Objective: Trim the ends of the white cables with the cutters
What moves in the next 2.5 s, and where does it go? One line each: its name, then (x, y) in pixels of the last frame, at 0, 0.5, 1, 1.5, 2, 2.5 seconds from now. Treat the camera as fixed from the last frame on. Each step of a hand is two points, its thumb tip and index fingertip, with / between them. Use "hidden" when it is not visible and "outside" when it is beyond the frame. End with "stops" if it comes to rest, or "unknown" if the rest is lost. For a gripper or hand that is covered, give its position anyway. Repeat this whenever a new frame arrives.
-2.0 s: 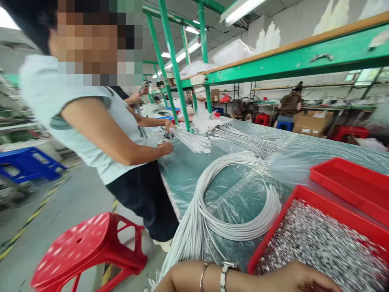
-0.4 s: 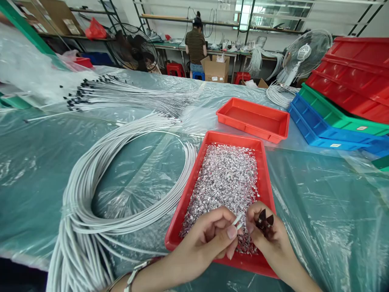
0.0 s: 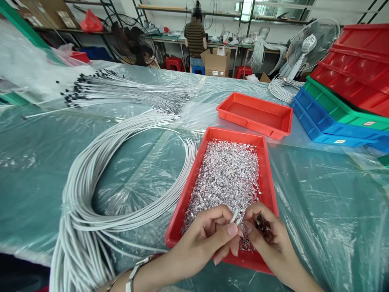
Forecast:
small dark metal cutters: (263, 226) (254, 225) (248, 224) (246, 228) (244, 224) (241, 223)
white cable: (234, 217) (234, 217) (233, 218) (232, 219) (228, 227) (224, 224)
left hand: (240, 223)/(235, 235) (241, 222)/(231, 242) (241, 223)/(229, 245) (241, 224)/(230, 243) (240, 230)/(230, 250) (235, 223)/(227, 244)
right hand: (244, 220)/(247, 229) (242, 226)/(239, 225) (250, 221)/(235, 228) (245, 228)/(234, 229) (245, 224)/(236, 234) (243, 223)/(238, 233)

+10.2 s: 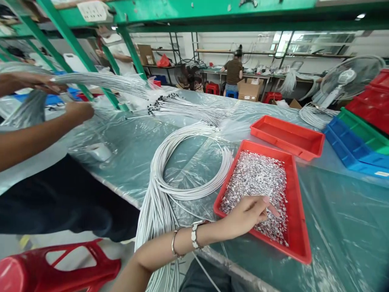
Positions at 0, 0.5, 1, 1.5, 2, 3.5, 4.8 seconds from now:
small dark metal cutters: hidden outside (287, 210) (283, 209) (283, 210) (305, 218) (300, 217)
white cable: (194, 215) (212, 222) (259, 208) (261, 207) (260, 210) (280, 220) (280, 223)
left hand: (270, 197)/(280, 219) (299, 233)/(300, 252) (280, 205)/(276, 217) (276, 206)/(272, 219) (273, 209)/(270, 220) (270, 223)/(273, 229) (276, 222)/(270, 234)

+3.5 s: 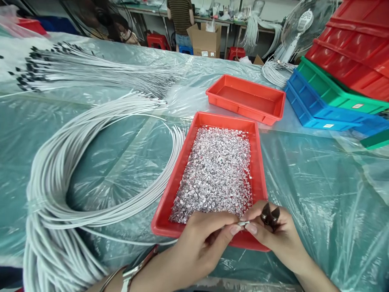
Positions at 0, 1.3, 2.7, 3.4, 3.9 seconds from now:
small dark metal cutters: (270, 217) (264, 210) (263, 211) (264, 213) (265, 219)
left hand: (229, 230)/(234, 236) (236, 227)/(228, 249) (234, 220)/(235, 240) (234, 217)/(235, 241) (236, 221)/(235, 246)

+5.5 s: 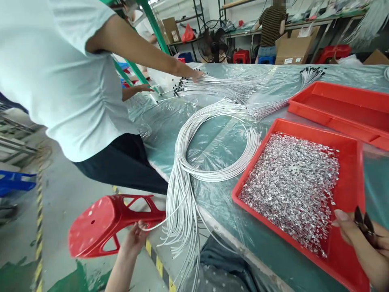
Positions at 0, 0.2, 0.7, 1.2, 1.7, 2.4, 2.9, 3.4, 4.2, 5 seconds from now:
small dark metal cutters: hidden (367, 224) (366, 221) (364, 225) (359, 227) (358, 228) (361, 235) (381, 247) (349, 237) (345, 235)
white cable: (152, 228) (172, 220) hidden hidden hidden hidden hidden hidden hidden hidden
white cable: hidden hidden hidden hidden (246, 145) (231, 184) (241, 189) (245, 188) (240, 196) (241, 197)
left hand: (138, 211)/(143, 212) (164, 212)/(167, 213) (205, 222)/(203, 215) (240, 169)/(241, 164) (252, 160)/(249, 155) (294, 164)/(290, 179) (324, 214)/(317, 227) (328, 222)/(327, 229) (324, 219)/(323, 229) (322, 227)/(328, 231)

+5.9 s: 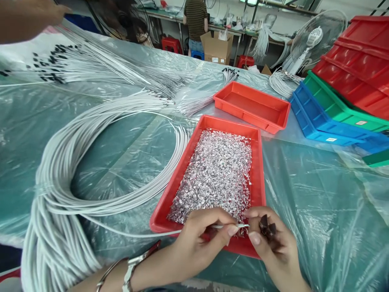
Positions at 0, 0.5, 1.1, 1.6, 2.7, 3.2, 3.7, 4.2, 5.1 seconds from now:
small dark metal cutters: (267, 229) (271, 225) (267, 219) (267, 215) (267, 216) (265, 214) (275, 211) (275, 204) (268, 199)
white cable: (146, 235) (149, 236) (148, 236) (147, 237) (145, 229) (146, 228) (147, 227) (139, 235) hidden
left hand: (233, 228)/(234, 235) (235, 231)/(240, 236) (234, 224)/(236, 235) (236, 218)/(238, 231) (239, 225)/(238, 241) (238, 225)/(237, 244) (241, 232)/(241, 249) (242, 238)/(248, 242) unknown
right hand: (249, 228)/(245, 219) (245, 227)/(247, 233) (242, 222)/(243, 230) (241, 219)/(240, 227) (242, 224)/(249, 232) (244, 225)/(249, 233) (251, 207)/(254, 221) (253, 199)/(257, 213) (246, 203)/(249, 198)

